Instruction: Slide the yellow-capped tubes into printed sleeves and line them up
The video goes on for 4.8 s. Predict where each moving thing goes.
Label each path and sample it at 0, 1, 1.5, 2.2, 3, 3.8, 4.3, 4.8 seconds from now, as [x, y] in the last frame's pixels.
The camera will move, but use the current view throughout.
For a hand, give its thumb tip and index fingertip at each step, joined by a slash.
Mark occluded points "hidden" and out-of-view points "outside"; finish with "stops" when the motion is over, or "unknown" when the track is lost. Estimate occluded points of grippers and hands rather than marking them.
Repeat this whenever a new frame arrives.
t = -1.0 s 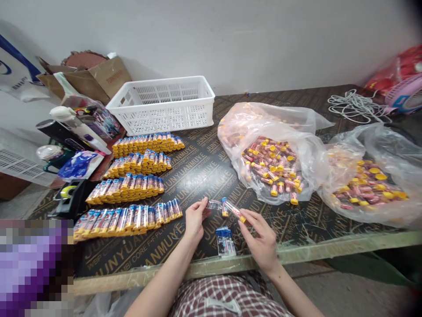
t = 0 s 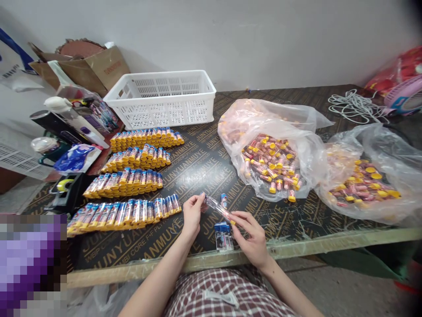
yellow-capped tube: [225, 215] [226, 222] [229, 226] [218, 209] [219, 193] stops
yellow-capped tube: hidden hidden hidden hidden hidden [276, 189] [236, 201] [225, 209]
blue printed sleeve: [212, 204] [224, 217] [227, 221] [216, 205] [218, 192] [218, 192] hidden hidden
blue printed sleeve: hidden hidden hidden hidden [225, 231] [219, 215] [218, 195] [216, 200]
left hand: [206, 194]/[205, 202] [228, 211]/[229, 211] [234, 217]/[233, 218] [224, 203]/[220, 206] [221, 221]/[216, 221] [217, 210]/[211, 210] [212, 192]/[211, 195] [215, 192]/[215, 195]
right hand: [235, 225]/[227, 215] [233, 229]/[230, 202] [234, 235]/[229, 204] [231, 216]/[237, 191] [268, 185]/[269, 180] [272, 189]/[271, 185] [243, 211]/[240, 202] [236, 217]/[227, 208]

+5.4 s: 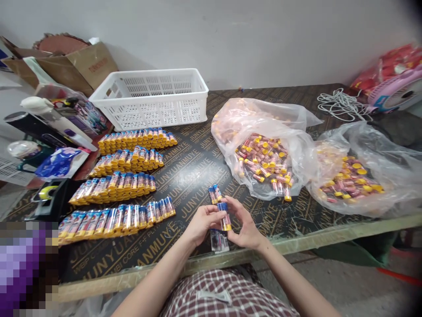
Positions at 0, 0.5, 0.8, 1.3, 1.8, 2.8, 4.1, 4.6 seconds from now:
yellow-capped tube: [226, 218] [225, 219] [209, 200] [209, 195] stops
yellow-capped tube: hidden hidden hidden hidden [241, 202] [218, 205] [223, 214] [203, 196]
blue printed sleeve: [224, 214] [224, 214] [208, 197] [208, 193] [208, 193] hidden hidden hidden
blue printed sleeve: hidden hidden hidden [217, 233] [218, 233] [212, 198] [222, 212] [201, 193]
left hand: [228, 214]/[226, 214] [229, 214]/[227, 215] [215, 197]/[209, 199] [216, 224]/[212, 222] [214, 223]/[211, 225] [211, 197]/[208, 195] [227, 211]/[224, 215] [205, 189]/[198, 186]
right hand: [230, 229]/[227, 198] [229, 230]/[229, 198] [238, 195]/[245, 175] [258, 180]/[257, 175] [241, 205]/[238, 202] [229, 218]/[221, 209] [228, 228]/[226, 196] [254, 174]/[255, 167]

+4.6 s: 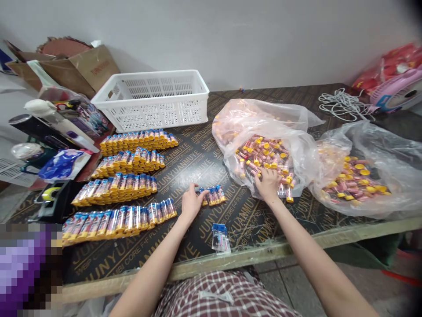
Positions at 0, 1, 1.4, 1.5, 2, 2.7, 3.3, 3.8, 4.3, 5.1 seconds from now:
yellow-capped tube: hidden [247, 198] [229, 207] [227, 208] [216, 212] [224, 225] [223, 224] [203, 203] [203, 195] [201, 196]
blue printed sleeve: hidden [219, 233] [210, 201] [210, 200] [210, 206] [223, 220] [223, 220] [202, 199] [203, 193] [202, 195]
left hand: [206, 190]/[199, 188] [215, 218]/[211, 221] [207, 199]/[203, 198] [206, 197]/[204, 200] [207, 198]/[206, 200] [226, 216]/[226, 221] [225, 216]/[226, 222] [207, 198]/[202, 201] [206, 191]/[202, 192] [216, 229]/[216, 229]
right hand: [255, 175]/[256, 168] [249, 201]/[246, 196] [237, 218]/[234, 208] [236, 219]/[232, 209] [229, 223]/[221, 213] [229, 234]/[223, 204] [229, 235]/[225, 203] [226, 208]/[230, 184] [230, 189]/[226, 181] [253, 185]/[253, 177]

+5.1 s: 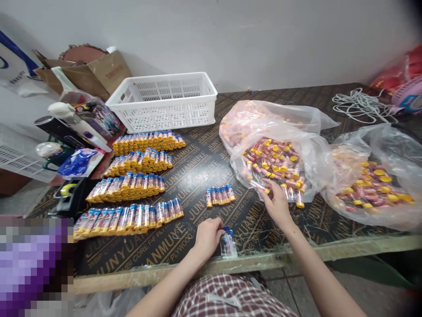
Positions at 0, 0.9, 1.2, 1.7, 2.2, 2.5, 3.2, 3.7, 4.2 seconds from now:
yellow-capped tube: [262, 188] [229, 206] [224, 208] [221, 217] [226, 226] [226, 225] [209, 199] [205, 198] [205, 198]
yellow-capped tube: [299, 199] [299, 199] [299, 199] [299, 199] [299, 199] [299, 199] [301, 198] [302, 198] [240, 205]
blue printed sleeve: [226, 236] [210, 201] [210, 201] [219, 210] [226, 219] [226, 219] [206, 196] [203, 198] hidden
blue printed sleeve: hidden hidden hidden hidden hidden hidden hidden [224, 237] [216, 205]
left hand: [222, 232]/[222, 232] [206, 196]/[204, 199] [206, 196]/[204, 200] [222, 208]/[222, 204] [230, 217]/[230, 217] [230, 217]/[230, 218] [214, 202]/[207, 201] [222, 231]/[221, 232] [217, 206]/[209, 200]
right hand: [261, 189]/[261, 181] [238, 216]/[234, 207] [234, 219]/[228, 209] [231, 222]/[229, 201] [233, 233]/[226, 203] [232, 234]/[227, 202] [291, 199]/[299, 190] [300, 200]/[298, 193] [247, 213]/[245, 204]

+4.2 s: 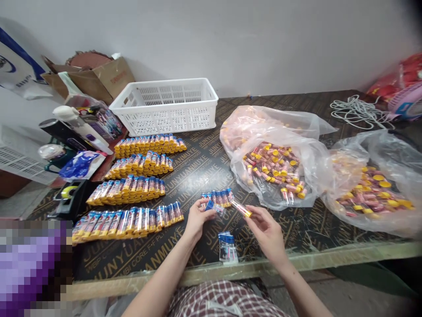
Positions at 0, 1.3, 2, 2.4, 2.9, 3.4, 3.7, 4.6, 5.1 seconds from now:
yellow-capped tube: [241, 209] [231, 231] [231, 230] [198, 204] [200, 201] stops
yellow-capped tube: hidden hidden hidden hidden hidden [282, 195] [273, 194] [232, 208] [223, 215]
blue printed sleeve: [216, 209] [230, 226] [229, 226] [199, 201] [200, 199] [201, 199] [201, 199] hidden hidden
blue printed sleeve: hidden hidden hidden hidden hidden [226, 242] [227, 242] [210, 202] [216, 205]
left hand: [218, 210]/[210, 204] [234, 223]/[234, 223] [235, 222]/[234, 222] [206, 198]/[198, 193] [204, 193]/[200, 192] [225, 238]/[224, 240] [222, 237]/[224, 238] [209, 197]/[207, 202] [217, 203]/[213, 199]
right hand: [248, 217]/[245, 208] [236, 240]/[228, 209] [235, 241]/[231, 208] [234, 212]/[235, 194] [257, 194]/[257, 185] [284, 199]/[283, 193] [271, 198]/[269, 189] [240, 220]/[235, 210] [233, 224]/[225, 218]

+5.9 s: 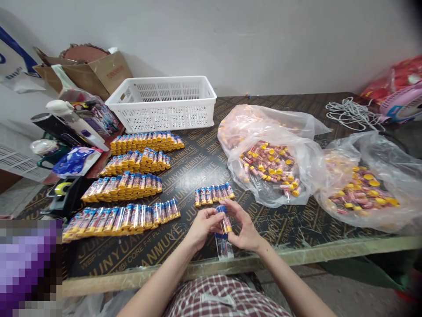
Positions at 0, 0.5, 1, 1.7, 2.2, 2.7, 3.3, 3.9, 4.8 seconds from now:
yellow-capped tube: [225, 222] [202, 200] [195, 197] stops
yellow-capped tube: hidden hidden hidden hidden hidden hidden hidden [261, 188] [238, 204]
sleeved yellow-capped tube: [175, 208] [175, 209] [176, 210] [182, 205] [186, 199] [191, 198] stops
sleeved yellow-capped tube: [169, 210] hidden hidden hidden [181, 199] [187, 197] stops
blue printed sleeve: [224, 217] [202, 198] [190, 197] [190, 197] hidden hidden hidden hidden hidden
blue printed sleeve: hidden hidden hidden hidden hidden hidden [224, 239] [222, 238] [211, 204]
left hand: [226, 213]/[224, 217] [207, 196]/[201, 197] [184, 195]/[181, 189] [181, 208]/[176, 197] [184, 198]/[179, 190] [185, 191]/[186, 189] [227, 238]/[224, 233] [218, 233]/[220, 236] [206, 198]/[205, 202]
right hand: [230, 231]/[225, 201] [228, 209]/[233, 185] [231, 197]/[233, 185] [233, 195]/[234, 184] [234, 196]/[232, 187] [245, 186]/[243, 180] [243, 178]/[245, 171] [265, 188]/[267, 185] [244, 210]/[239, 202]

